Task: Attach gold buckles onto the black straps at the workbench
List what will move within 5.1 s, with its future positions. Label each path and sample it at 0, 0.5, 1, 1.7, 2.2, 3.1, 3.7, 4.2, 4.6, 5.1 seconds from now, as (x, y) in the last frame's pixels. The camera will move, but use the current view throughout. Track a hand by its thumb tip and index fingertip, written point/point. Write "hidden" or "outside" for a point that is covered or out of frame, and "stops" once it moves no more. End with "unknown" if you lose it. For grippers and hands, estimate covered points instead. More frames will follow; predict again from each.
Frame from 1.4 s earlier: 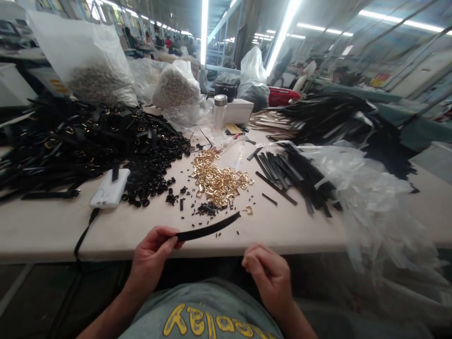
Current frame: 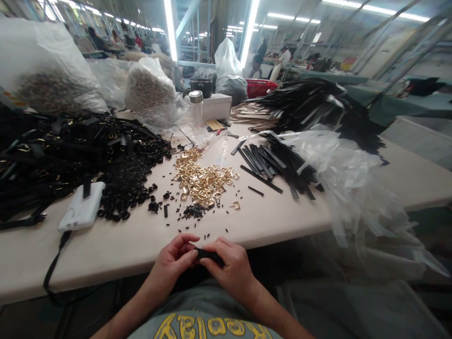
black strap: (208, 255) (235, 234) (255, 214) (252, 215) (252, 215) (255, 216) (209, 210) (200, 199) (199, 197) (207, 204)
small black keeper loop: hidden hidden hidden (168, 153) (170, 161) (162, 168) (172, 186) (183, 193) stops
left hand: (198, 251)/(197, 242) (197, 282)/(204, 256) (122, 193)/(127, 201) (172, 156)/(169, 155) (168, 165)/(171, 162) (164, 170)/(164, 168) (175, 190)/(169, 191) (185, 197)/(184, 193) (180, 191)/(181, 189) (184, 196)/(183, 192)
right hand: (203, 259)/(204, 254) (231, 230)/(231, 237) (249, 211)/(250, 217) (247, 213)/(248, 217) (247, 212)/(247, 216) (248, 212)/(246, 214) (197, 207)/(197, 209) (188, 197)/(190, 202) stops

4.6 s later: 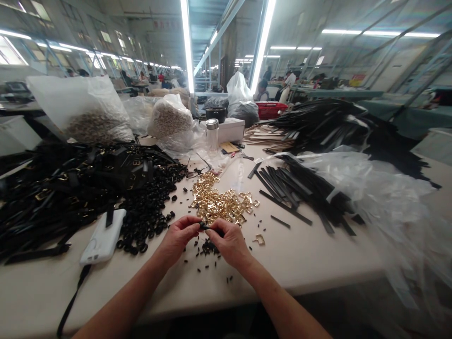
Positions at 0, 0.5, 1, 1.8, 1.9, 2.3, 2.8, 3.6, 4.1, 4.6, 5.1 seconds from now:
black strap: (220, 233) (228, 241) (226, 239) (227, 240) (228, 240) (230, 250) (258, 241) (261, 254) (234, 264) (250, 255) (252, 256)
gold buckle: hidden hidden hidden hidden hidden hidden hidden (208, 222) (219, 238) (229, 250) (237, 262)
small black keeper loop: (202, 225) (204, 228) (202, 229) (208, 228) (209, 228) (222, 247) hidden hidden hidden hidden hidden
left hand: (199, 225)/(199, 221) (204, 231)/(202, 225) (202, 225)/(202, 223) (210, 233)/(208, 229) (209, 232)/(206, 228) (212, 244)/(208, 245) (196, 262)/(204, 267) (209, 228)/(206, 226) (218, 237)/(214, 235) (228, 250)/(222, 251) (235, 263)/(227, 263)
right hand: (207, 231)/(210, 237) (206, 233)/(211, 238) (202, 231)/(207, 237) (205, 229)/(205, 212) (201, 233)/(201, 222) (227, 254)/(230, 260) (260, 247)/(255, 250) (261, 257)/(260, 267) (237, 268)/(233, 279) (243, 257)/(239, 258) (241, 257)/(238, 259)

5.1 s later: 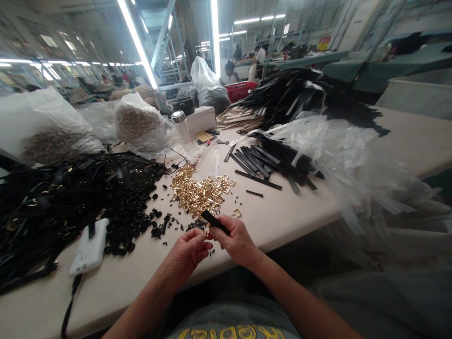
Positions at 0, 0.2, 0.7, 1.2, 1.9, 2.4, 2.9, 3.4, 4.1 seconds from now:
black strap: (220, 226) (215, 228) (217, 226) (214, 231) (208, 236) (206, 243) (211, 247) (217, 250) (226, 242)
gold buckle: (208, 234) (204, 233) (202, 228) (202, 232) (193, 240) (199, 240) (198, 243) (207, 244) (209, 242)
left hand: (205, 235)/(201, 238) (203, 235)/(202, 231) (203, 230)/(200, 232) (205, 233)/(201, 235) (190, 241)/(186, 235) (193, 235)/(192, 236) (197, 239)/(194, 236) (208, 240)/(206, 238) (209, 244)/(203, 242)
right hand: (210, 229)/(209, 231) (207, 230)/(204, 233) (211, 229)/(205, 228) (204, 237)/(207, 240) (208, 237)/(205, 238) (207, 244)/(200, 246) (207, 253)/(206, 256) (215, 253)/(211, 257) (217, 243)/(215, 244)

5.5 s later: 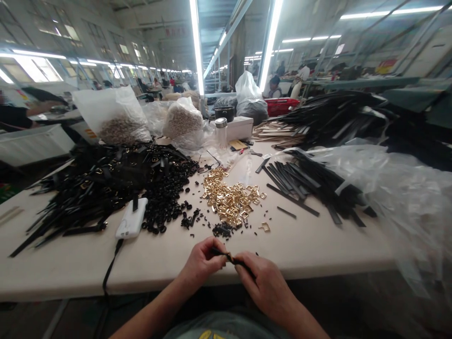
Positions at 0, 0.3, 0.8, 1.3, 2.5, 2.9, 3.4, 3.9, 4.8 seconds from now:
black strap: (239, 262) (238, 264) (234, 265) (233, 271) (235, 270) (245, 263) (237, 232) (247, 214) (239, 210)
gold buckle: (230, 257) (234, 262) (235, 266) (232, 273) (230, 265) (229, 261) (228, 248) (237, 240) (240, 239)
small black keeper loop: hidden hidden hidden hidden hidden hidden (234, 239) (242, 228) (240, 225)
left hand: (230, 259)/(224, 257) (233, 265)/(230, 263) (228, 260)/(226, 266) (230, 271)/(224, 271) (234, 274)/(232, 267) (226, 264)/(227, 265) (230, 246)/(229, 247) (239, 245)/(237, 247) (189, 207)/(189, 210)
right hand: (238, 267)/(235, 270) (237, 267)/(235, 277) (234, 269)/(232, 280) (233, 277)/(231, 287) (234, 270)/(239, 280) (236, 262)/(243, 269) (230, 261)/(232, 248) (239, 234)/(231, 234) (241, 233)/(237, 238)

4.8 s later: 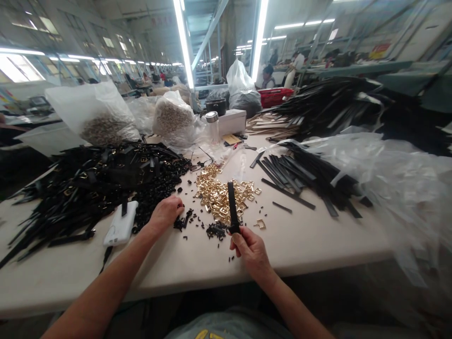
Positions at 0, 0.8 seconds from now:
black strap: (233, 209) (221, 208)
small black keeper loop: (234, 225) (225, 225)
small black keeper loop: (179, 207) (219, 228)
left hand: (182, 208)/(182, 211) (218, 229)/(217, 232)

